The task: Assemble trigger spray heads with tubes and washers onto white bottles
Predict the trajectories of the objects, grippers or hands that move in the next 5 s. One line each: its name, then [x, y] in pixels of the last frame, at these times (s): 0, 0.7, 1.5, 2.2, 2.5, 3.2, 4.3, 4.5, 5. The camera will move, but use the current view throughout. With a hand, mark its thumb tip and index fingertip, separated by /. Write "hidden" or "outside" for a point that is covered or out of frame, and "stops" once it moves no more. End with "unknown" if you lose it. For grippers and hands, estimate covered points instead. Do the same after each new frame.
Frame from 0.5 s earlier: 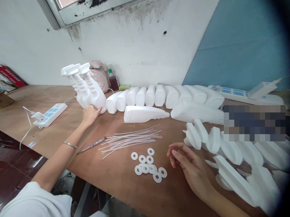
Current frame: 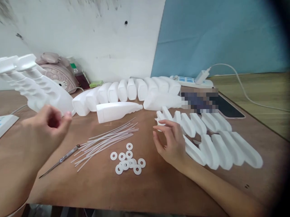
white trigger spray head: [161, 118] [156, 119] [134, 145] [130, 148] [132, 145] [136, 142] [132, 149] [131, 149] [133, 147]
white ring washer: [130, 146] [129, 147] [131, 148] [132, 151] [137, 147] [140, 142] [135, 149] stops
left hand: [71, 115]/[59, 122] [130, 146]/[127, 146] [130, 148]/[126, 149] [133, 151]/[127, 146] [126, 143]/[122, 137] [120, 138]/[123, 136] [128, 151]/[132, 151] [129, 152]/[130, 152] [129, 152]/[134, 146]
right hand: [156, 134]/[155, 131] [155, 133]/[148, 134] [140, 145]/[140, 143] [138, 149]/[136, 146] [141, 144]/[137, 142] [145, 141]/[143, 136] [137, 154]/[132, 150] [136, 153]/[133, 152] [135, 153]/[137, 142]

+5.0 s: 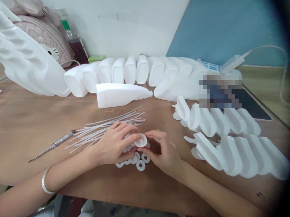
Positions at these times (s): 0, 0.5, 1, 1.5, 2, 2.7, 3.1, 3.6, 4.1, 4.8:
white trigger spray head: [139, 140] [139, 142] [137, 142] [138, 142] [138, 141] [141, 144] [142, 144] [142, 145] [141, 145] [151, 137]
thin white dip tube: hidden hidden hidden hidden [107, 134] [99, 93] [99, 93] [111, 86] [107, 187] [115, 88]
left hand: [134, 145]/[140, 139] [132, 147]/[142, 139] [91, 138]/[89, 140] [86, 136]/[88, 137] [74, 134]/[74, 139] [142, 138]/[140, 137] [140, 140]/[141, 138] [148, 141]/[144, 143] [144, 144]/[141, 147] [82, 92]/[64, 68]
right hand: [141, 148]/[146, 136] [142, 148]/[144, 136] [144, 149]/[144, 137] [144, 148]/[143, 137] [144, 148]/[143, 137] [145, 150]/[142, 137] [145, 150]/[143, 138] [144, 151]/[143, 139] [144, 149]/[140, 137] [154, 139]/[153, 130]

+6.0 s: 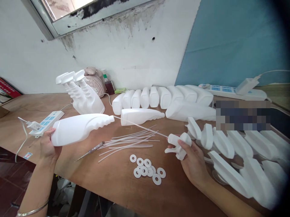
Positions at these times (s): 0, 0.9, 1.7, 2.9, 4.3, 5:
white trigger spray head: [180, 146] [176, 147] [177, 158] [174, 160] [168, 163] [164, 162]
white bottle body: hidden [119, 131] [127, 134] [130, 131] [126, 130] [126, 131]
thin white dip tube: [140, 127] [161, 141] hidden hidden hidden hidden
right hand: [179, 139]/[176, 138] [175, 144]/[172, 140] [172, 147]/[179, 158] [168, 145]/[164, 150] [173, 169]/[170, 144] unknown

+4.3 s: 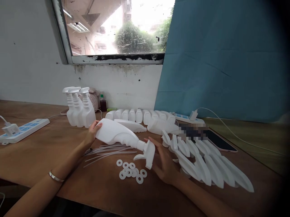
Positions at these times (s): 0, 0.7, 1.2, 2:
white trigger spray head: [148, 154] [145, 151] [142, 150] [126, 120]
white bottle body: [116, 134] [118, 131] [103, 136] [86, 123]
left hand: [103, 123]/[102, 125] [108, 129]/[104, 116] [130, 140]/[133, 138] [113, 121]/[120, 103]

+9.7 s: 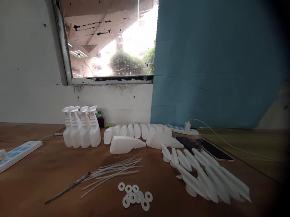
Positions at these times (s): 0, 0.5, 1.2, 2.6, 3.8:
white ring washer: [135, 189] [135, 189] [134, 183] [137, 166] [140, 172]
white trigger spray head: [166, 154] [166, 154] [166, 154] [140, 172] [142, 178]

